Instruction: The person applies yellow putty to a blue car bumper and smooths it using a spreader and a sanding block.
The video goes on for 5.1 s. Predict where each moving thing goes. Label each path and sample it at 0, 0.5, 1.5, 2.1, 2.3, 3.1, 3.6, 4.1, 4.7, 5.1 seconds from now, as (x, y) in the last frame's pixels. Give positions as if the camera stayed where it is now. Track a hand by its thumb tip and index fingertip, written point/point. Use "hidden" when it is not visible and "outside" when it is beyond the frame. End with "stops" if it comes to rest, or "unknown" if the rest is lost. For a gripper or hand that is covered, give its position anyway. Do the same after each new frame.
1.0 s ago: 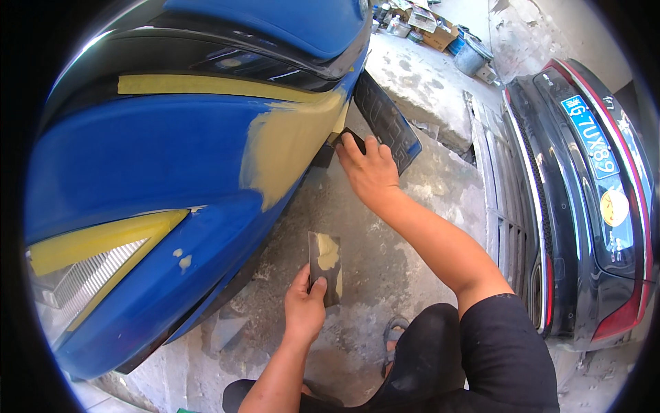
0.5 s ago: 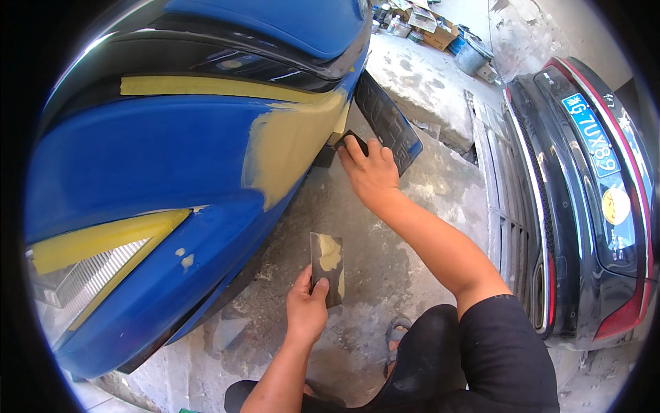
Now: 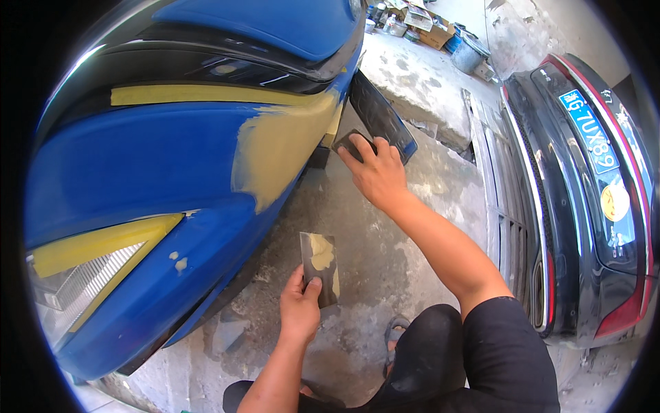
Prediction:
metal scraper loaded with yellow putty: (320, 267) (313, 263) (343, 295) (344, 299) (344, 298) (341, 298) (343, 296) (345, 294) stops
thin metal spreader with putty-coated edge: (354, 145) (364, 234) (342, 262) (340, 267) (340, 265) (336, 265) (339, 264) (343, 261) stops
left hand: (318, 279)/(314, 260) (310, 271)/(305, 254) (347, 311)/(335, 286) (347, 314)/(335, 292) (345, 313)/(333, 290) (341, 312)/(330, 290) (345, 311)/(332, 288) (347, 309)/(336, 286) stops
right hand: (362, 166)/(345, 151) (357, 247)/(342, 219) (326, 160)/(336, 163) (318, 150)/(333, 148) (322, 151)/(338, 147) (333, 138)/(346, 134) (328, 136)/(342, 137) (325, 140)/(338, 146) (325, 153)/(341, 151) (317, 149)/(330, 145)

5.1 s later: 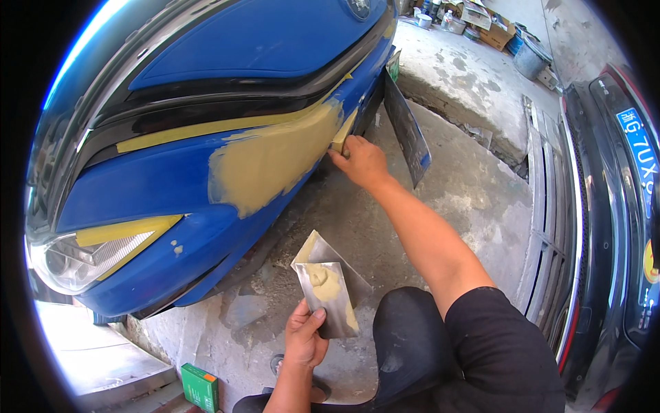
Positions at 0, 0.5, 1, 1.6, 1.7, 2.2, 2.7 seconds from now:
right hand: (332, 154)/(348, 150) (343, 153)/(358, 137) (341, 161)/(353, 146) (340, 138)/(346, 151) (339, 142)/(347, 154) (337, 158)/(351, 159) (331, 150)/(346, 150)

